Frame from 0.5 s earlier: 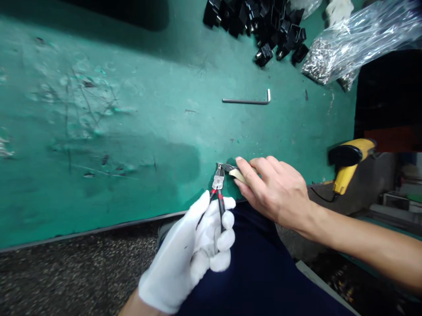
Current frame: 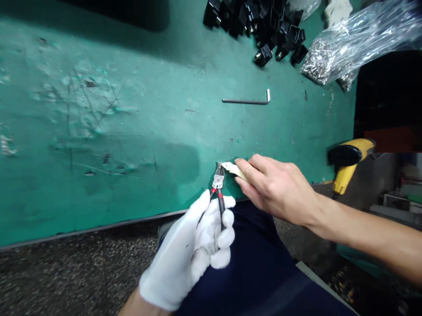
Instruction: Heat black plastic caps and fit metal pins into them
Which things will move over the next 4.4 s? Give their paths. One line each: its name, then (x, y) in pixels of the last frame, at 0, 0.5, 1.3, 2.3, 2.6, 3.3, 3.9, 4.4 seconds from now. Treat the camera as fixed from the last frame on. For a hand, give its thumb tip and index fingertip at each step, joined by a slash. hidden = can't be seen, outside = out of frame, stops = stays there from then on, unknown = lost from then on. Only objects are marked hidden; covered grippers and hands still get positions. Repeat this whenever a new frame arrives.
cream handled cutters: (236, 170) (242, 163) (236, 166) (241, 156) (244, 167) (240, 167) (239, 166) (236, 168)
right hand: (241, 182)/(237, 166) (242, 174)/(236, 158) (238, 177)/(232, 157) (244, 168)/(234, 149) (246, 173)/(238, 170) (240, 171)/(247, 185) (241, 168)/(255, 186) (240, 178)/(235, 159)

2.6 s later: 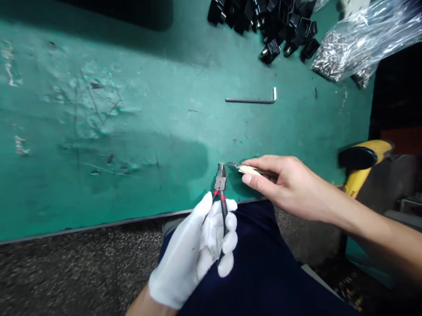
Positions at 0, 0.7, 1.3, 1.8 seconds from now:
right hand: (248, 176)/(240, 171) (241, 173)/(248, 188) (243, 170)/(257, 189) (241, 181)/(237, 160)

